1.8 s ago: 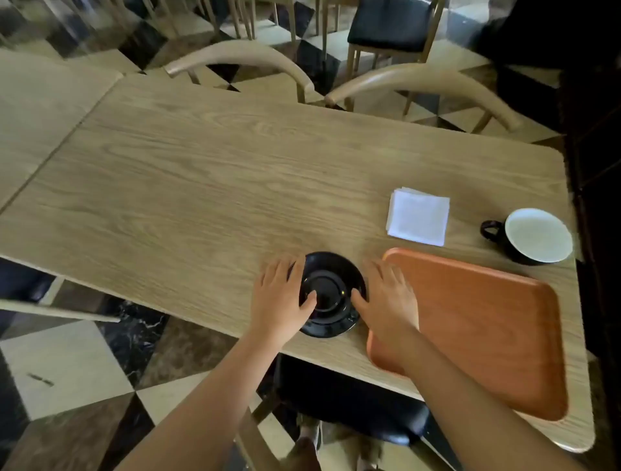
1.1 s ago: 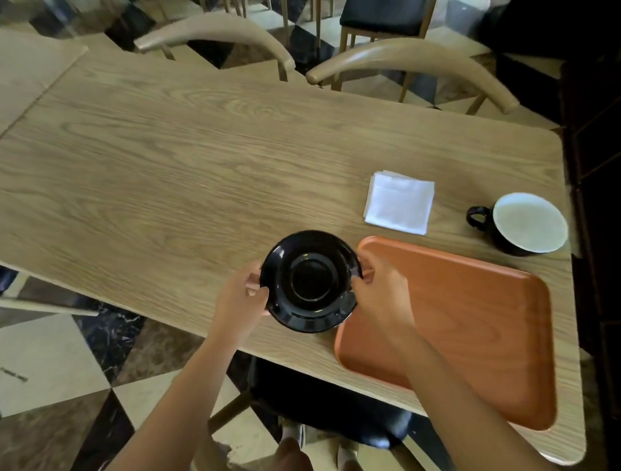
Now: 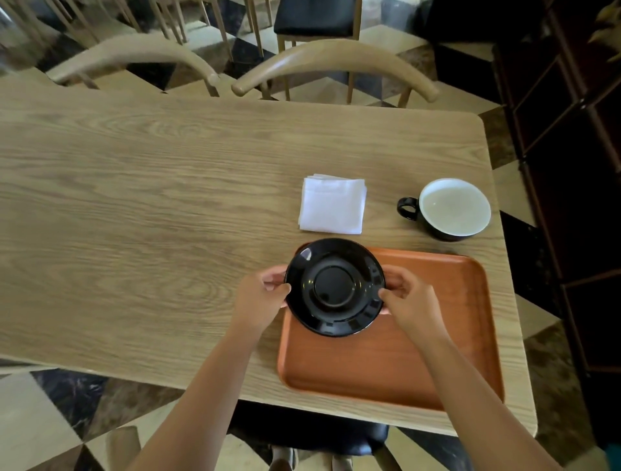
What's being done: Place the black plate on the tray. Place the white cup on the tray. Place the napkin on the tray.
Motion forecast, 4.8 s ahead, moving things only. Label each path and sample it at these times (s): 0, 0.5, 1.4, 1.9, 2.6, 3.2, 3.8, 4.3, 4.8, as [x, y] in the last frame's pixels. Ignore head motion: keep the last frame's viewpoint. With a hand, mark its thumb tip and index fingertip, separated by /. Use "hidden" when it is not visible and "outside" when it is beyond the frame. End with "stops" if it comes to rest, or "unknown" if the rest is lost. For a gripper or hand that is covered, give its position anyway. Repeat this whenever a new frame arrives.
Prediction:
white cup with black exterior: [452, 210] [452, 210] [450, 211] [469, 248] [462, 270] stops
folded white napkin: [333, 205] [333, 205] [333, 205] [333, 205] [333, 205] [333, 205] [333, 205] [333, 203] [349, 196]
left hand: [285, 288]/[297, 269] [289, 280]/[290, 264] [428, 231]/[422, 213] [438, 283]/[435, 264] [433, 303]/[428, 284] [390, 271]/[398, 233] [318, 220]/[311, 190] [314, 198]/[312, 200] [328, 194]/[336, 183]
right hand: [382, 294]/[374, 271] [375, 286]/[374, 272] [468, 253]/[472, 239] [488, 283]/[493, 275] [482, 301]/[482, 297] [446, 279]/[457, 258] [346, 222]/[341, 193] [347, 223]/[340, 195] [371, 194]/[367, 170]

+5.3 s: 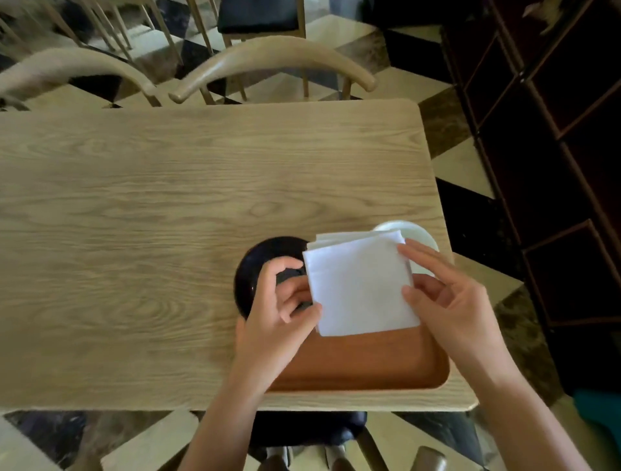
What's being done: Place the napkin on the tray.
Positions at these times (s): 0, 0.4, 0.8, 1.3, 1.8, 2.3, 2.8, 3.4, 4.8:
black plate: [279, 282] [279, 282] [279, 282] [279, 282] [283, 285] [282, 295] [283, 306] stops
folded white napkin: [362, 284] [385, 338] [386, 340] [385, 341] [390, 342] stops
left hand: [321, 307]/[306, 267] [354, 352]/[361, 341] [362, 366]/[368, 343] [367, 370]/[372, 335] [289, 354]/[282, 315] [270, 367]/[269, 332] [270, 382]/[267, 345] [346, 294]/[328, 257] [378, 348]/[375, 306]
right hand: [401, 287]/[396, 247] [421, 350]/[407, 321] [426, 366]/[412, 338] [400, 361]/[401, 329] [326, 342]/[318, 313] [314, 345]/[308, 325] [316, 364]/[309, 338] [394, 277]/[400, 250] [420, 325]/[423, 287]

